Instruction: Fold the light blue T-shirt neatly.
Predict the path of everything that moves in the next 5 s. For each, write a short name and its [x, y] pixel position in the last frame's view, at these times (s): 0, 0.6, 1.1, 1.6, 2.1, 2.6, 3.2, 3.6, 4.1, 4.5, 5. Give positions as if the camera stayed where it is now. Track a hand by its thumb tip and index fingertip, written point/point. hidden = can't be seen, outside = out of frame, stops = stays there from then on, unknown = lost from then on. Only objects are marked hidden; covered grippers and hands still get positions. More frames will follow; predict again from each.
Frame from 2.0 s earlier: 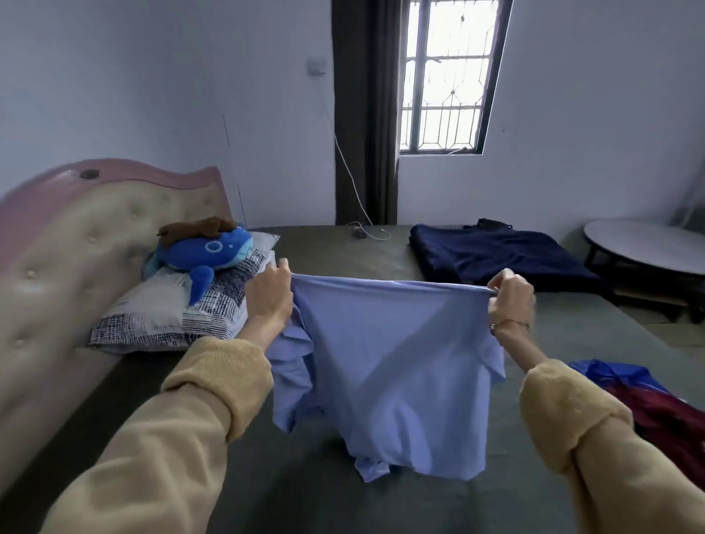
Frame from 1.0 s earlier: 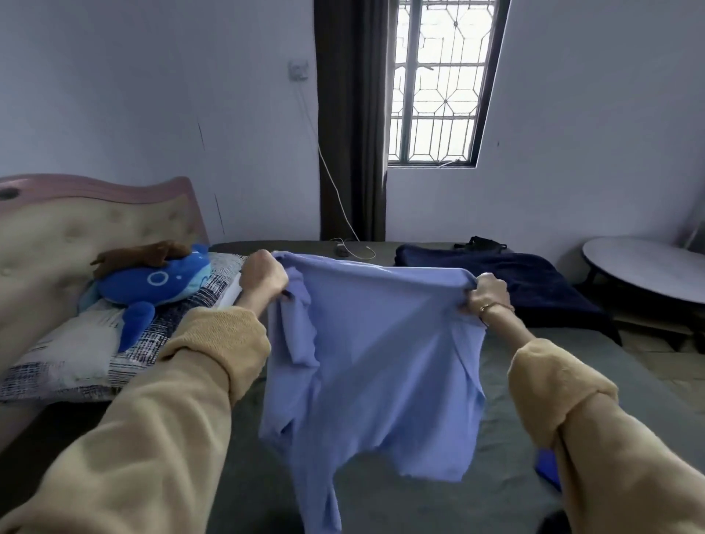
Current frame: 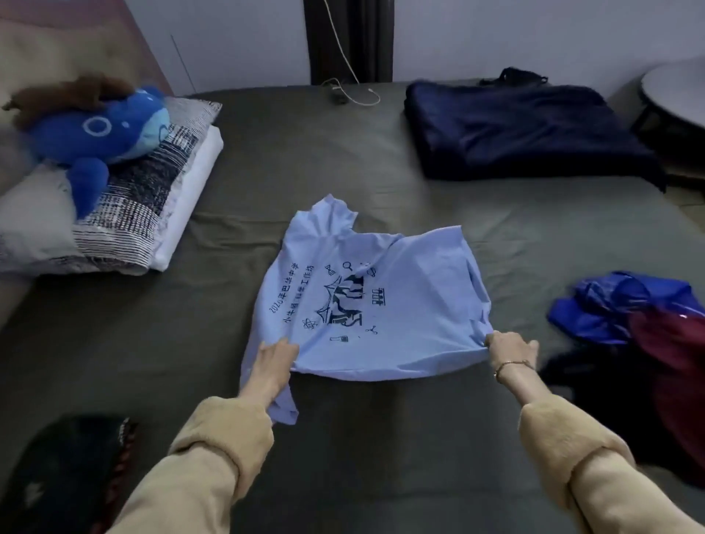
light blue T-shirt: [369, 303] [367, 332] [370, 329] [393, 218] [418, 89] [360, 306] [363, 380] [367, 383] [368, 377] [367, 378] [355, 378]
left hand: [281, 347]/[290, 352] [293, 419]/[297, 403] [292, 417]/[293, 403] [260, 184]/[260, 180] [211, 38]/[208, 33] [254, 374]/[267, 366] [277, 476]/[286, 468] [293, 497]/[288, 493] [237, 450]/[211, 446] [232, 465]/[229, 463] [230, 455]/[234, 451]
right hand: [500, 338]/[484, 333] [488, 425]/[494, 410] [501, 395]/[502, 392] [540, 165]/[548, 157] [660, 40]/[680, 15] [530, 353]/[519, 348] [541, 518]/[544, 500] [519, 523]/[536, 498] [358, 471]/[353, 471] [305, 485]/[311, 498] [280, 513]/[284, 512]

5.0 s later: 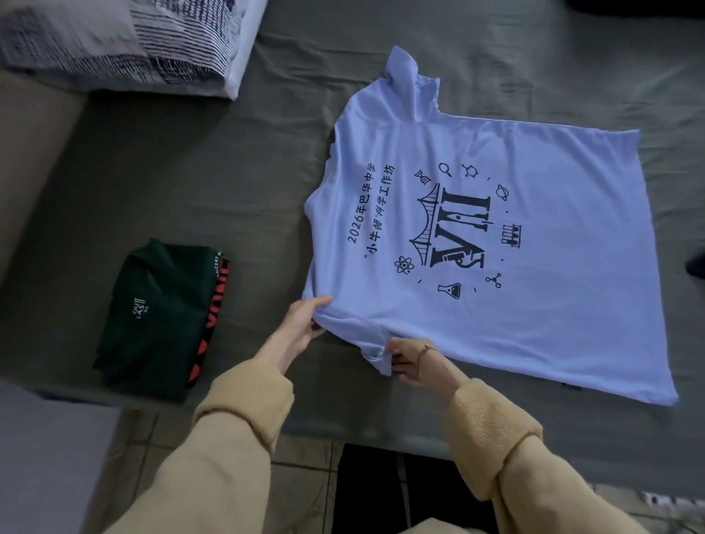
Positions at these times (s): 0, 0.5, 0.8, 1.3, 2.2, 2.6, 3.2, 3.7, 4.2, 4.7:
light blue T-shirt: [483, 237] [473, 239] [469, 241] [468, 245] [467, 244] [461, 232] [435, 226] [421, 224] [409, 238] [430, 233]
left hand: [330, 300]/[332, 297] [339, 312]/[334, 313] [326, 322]/[337, 319] [336, 339]/[340, 333] [296, 313]/[298, 327] [300, 240]/[312, 256] [310, 225]/[308, 225] [290, 238]/[287, 238] [285, 240]/[280, 242] [288, 245]/[284, 250]
right hand: [382, 357]/[391, 356] [373, 347]/[369, 350] [371, 356]/[368, 352] [376, 361]/[370, 354] [392, 348]/[400, 359] [385, 247]/[382, 251] [337, 151]/[322, 149] [313, 148]/[309, 145] [319, 153]/[307, 148] [300, 278]/[312, 271]

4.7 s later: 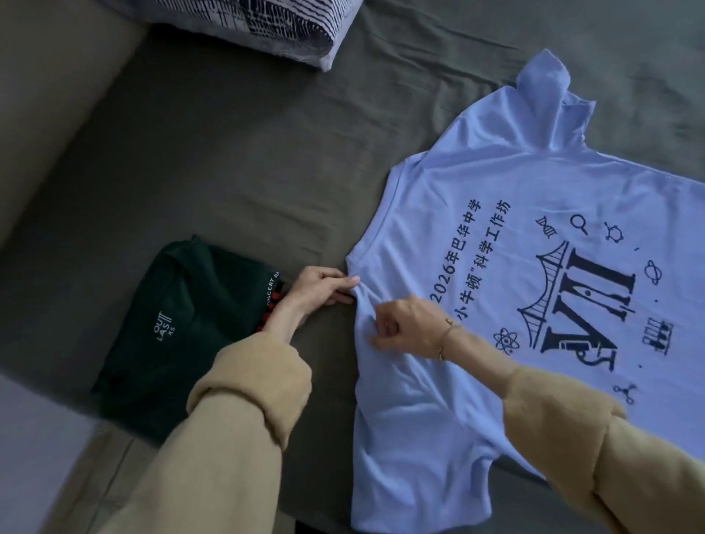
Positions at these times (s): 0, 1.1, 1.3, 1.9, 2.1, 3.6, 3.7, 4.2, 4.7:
light blue T-shirt: [573, 325] [594, 336] [595, 339] [597, 339] [594, 339] [597, 343] [597, 344] [598, 333] [599, 335]
left hand: [360, 279]/[355, 286] [363, 342]/[353, 343] [361, 333]/[350, 335] [352, 298]/[339, 311] [352, 296]/[341, 302] [346, 302]/[337, 307] [345, 302]/[337, 307] [345, 311]/[332, 290] [342, 309]/[330, 292]
right hand: [369, 330]/[389, 327] [363, 476]/[378, 454] [364, 501]/[367, 498] [372, 533]/[370, 514] [344, 510]/[369, 509] outside/[395, 511] outside/[387, 531] [389, 495]/[397, 499] [475, 486]/[476, 501]

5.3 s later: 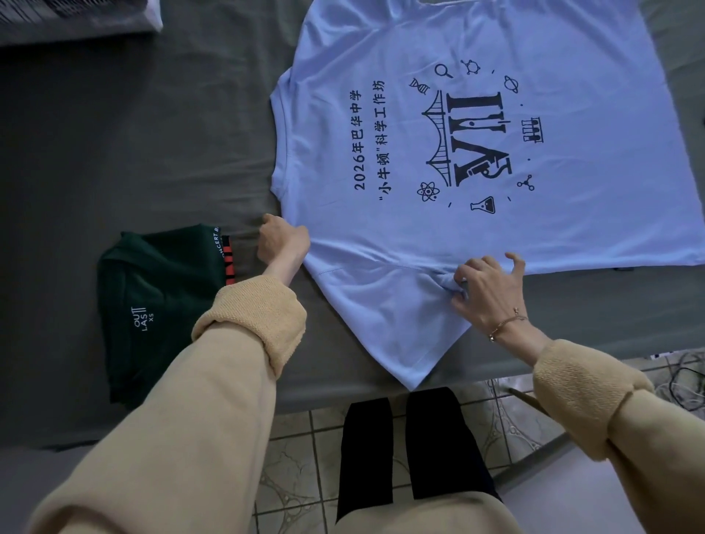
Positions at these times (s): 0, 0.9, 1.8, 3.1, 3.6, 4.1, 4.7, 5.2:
light blue T-shirt: [480, 139] [478, 138] [468, 120] [433, 67] [444, 80] [452, 90] [462, 111] [463, 118]
left hand: [291, 232]/[274, 226] [284, 192]/[259, 184] [306, 50]/[299, 63] [299, 18]/[294, 53] [291, 53]/[283, 60] [294, 62]/[281, 64] outside/[305, 13] outside
right hand: [468, 302]/[465, 295] [429, 233]/[438, 241] [400, 6]/outside outside outside outside outside outside

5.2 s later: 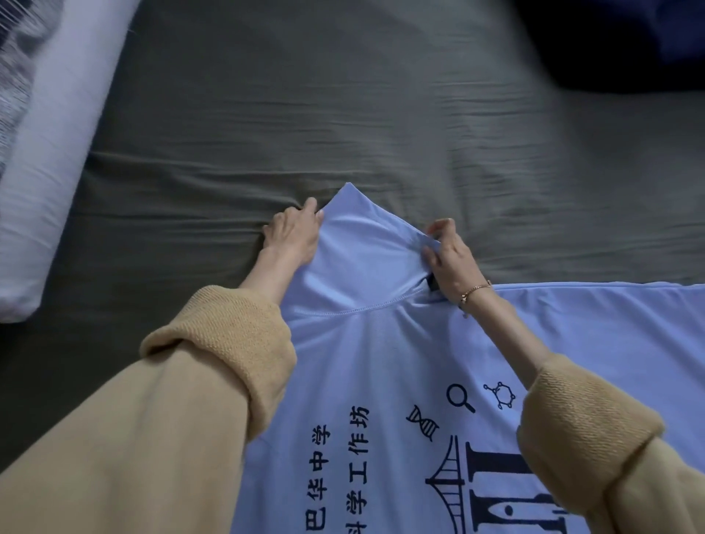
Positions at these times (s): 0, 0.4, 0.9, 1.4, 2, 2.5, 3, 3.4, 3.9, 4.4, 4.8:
light blue T-shirt: [490, 462] [493, 481] outside outside outside [512, 521] [490, 485] [502, 505] outside outside outside
left hand: [318, 206]/[304, 214] [312, 215]/[305, 224] [321, 343]/[294, 297] outside/[357, 507] outside [569, 476]/[507, 385] [507, 345]/[492, 300] [454, 376]/[426, 336] outside/[304, 507] outside outside
right hand: [429, 250]/[429, 236] [419, 305]/[416, 293] [429, 362]/[415, 316] outside/[518, 494] outside/[618, 491] [637, 396]/[631, 337] [655, 323]/[665, 279] [669, 402]/[657, 335] outside outside outside

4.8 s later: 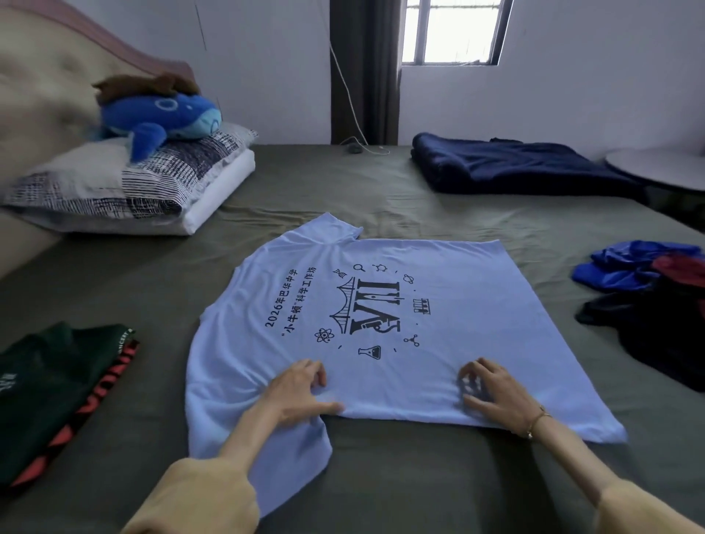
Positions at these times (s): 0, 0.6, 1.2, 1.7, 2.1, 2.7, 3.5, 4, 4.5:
light blue T-shirt: [377, 314] [382, 322] [379, 304] [379, 292] [381, 292] [388, 289] [387, 293] [370, 291] [365, 289]
left hand: [340, 403]/[323, 385] [309, 397]/[322, 387] [310, 334]/[313, 331] [329, 292]/[332, 299] [350, 300]/[349, 287] [409, 311]/[399, 289] [316, 308]/[325, 300] [233, 341]/[247, 328] [238, 311]/[244, 316]
right hand: [461, 393]/[459, 379] [534, 416]/[509, 399] [560, 351]/[549, 344] [544, 312]/[544, 326] [519, 314]/[523, 309] [489, 325]/[494, 302] [370, 351]/[351, 323] [300, 334]/[297, 335] [314, 273]/[310, 277]

